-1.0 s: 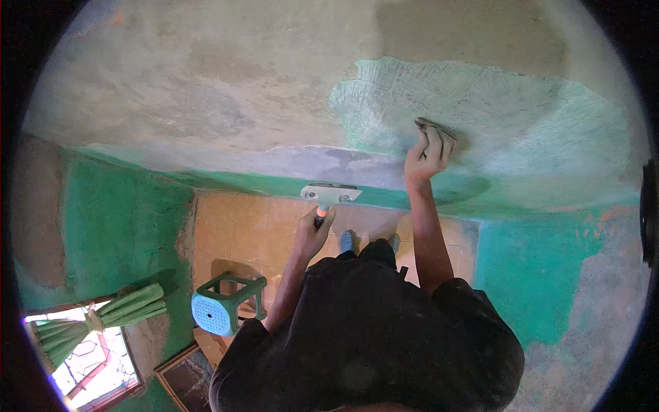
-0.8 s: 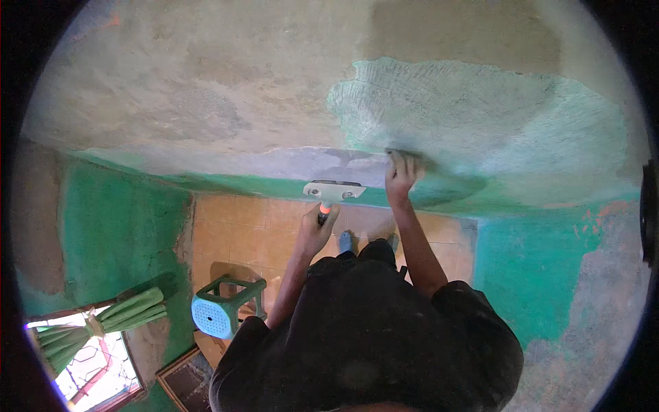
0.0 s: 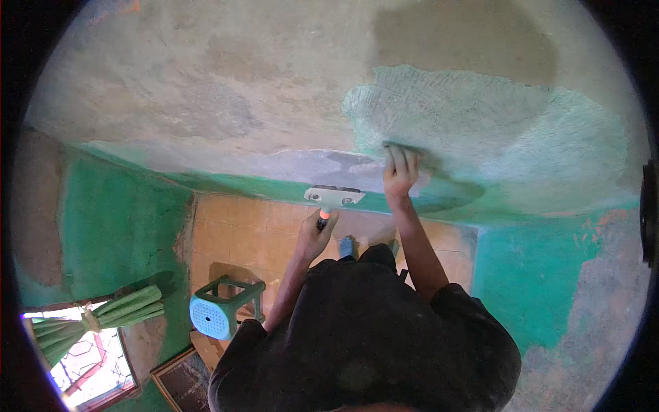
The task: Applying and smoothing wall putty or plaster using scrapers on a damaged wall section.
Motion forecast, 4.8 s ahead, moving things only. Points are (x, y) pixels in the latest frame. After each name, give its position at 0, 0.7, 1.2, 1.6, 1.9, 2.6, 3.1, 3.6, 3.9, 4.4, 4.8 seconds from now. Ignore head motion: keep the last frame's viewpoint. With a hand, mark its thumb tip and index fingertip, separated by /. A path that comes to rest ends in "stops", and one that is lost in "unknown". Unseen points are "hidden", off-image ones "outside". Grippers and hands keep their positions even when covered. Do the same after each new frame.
wide scraper with orange and black handle: (327, 209) (327, 208) (330, 206) (324, 207) (327, 208) (345, 196) (364, 201) (385, 201) (360, 191) (357, 194) (345, 194)
small flat scraper blade: (401, 147) (395, 142) (391, 157) (416, 116) (399, 157) (447, 152) (424, 191) (473, 225) (450, 214) (480, 227) (471, 224)
left hand: (335, 215)/(331, 221) (335, 214)/(331, 219) (338, 213)/(332, 219) (333, 211)/(328, 221) (337, 213)/(331, 223) (358, 207)/(352, 220) (376, 210)/(368, 222) (414, 210)/(407, 218) (385, 199)/(385, 198) (381, 201)/(382, 199) (373, 196)/(363, 191)
right hand: (393, 154)/(393, 149) (388, 147)/(385, 140) (385, 161)/(382, 154) (407, 124)/(406, 118) (393, 162)/(392, 153) (435, 156)/(435, 152) (405, 197)/(413, 186) (463, 216)/(465, 212) (450, 210)/(452, 206) (488, 225)/(483, 221) (475, 222)/(472, 221)

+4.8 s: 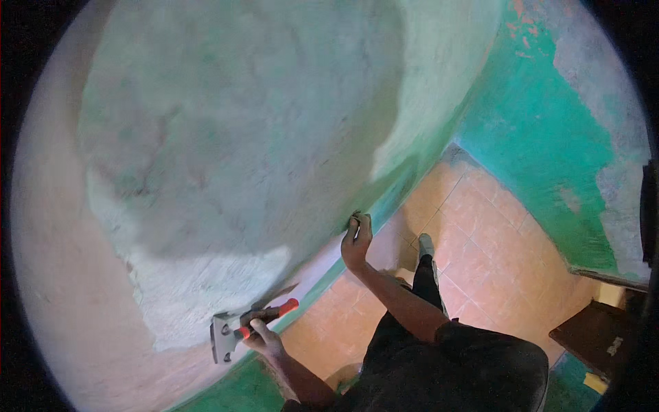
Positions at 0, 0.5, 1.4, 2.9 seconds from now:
wide scraper with orange and black handle: (245, 331) (243, 331) (260, 316) (254, 314)
small flat scraper blade: (356, 221) (363, 210) (396, 171) (361, 208)
left hand: (253, 320)/(258, 313) (242, 323)/(255, 314) (262, 306)/(269, 299) (254, 304)/(257, 294)
right hand: (356, 218)/(355, 218) (366, 200)/(367, 198) (397, 169)/(395, 164) (365, 216)/(358, 219)

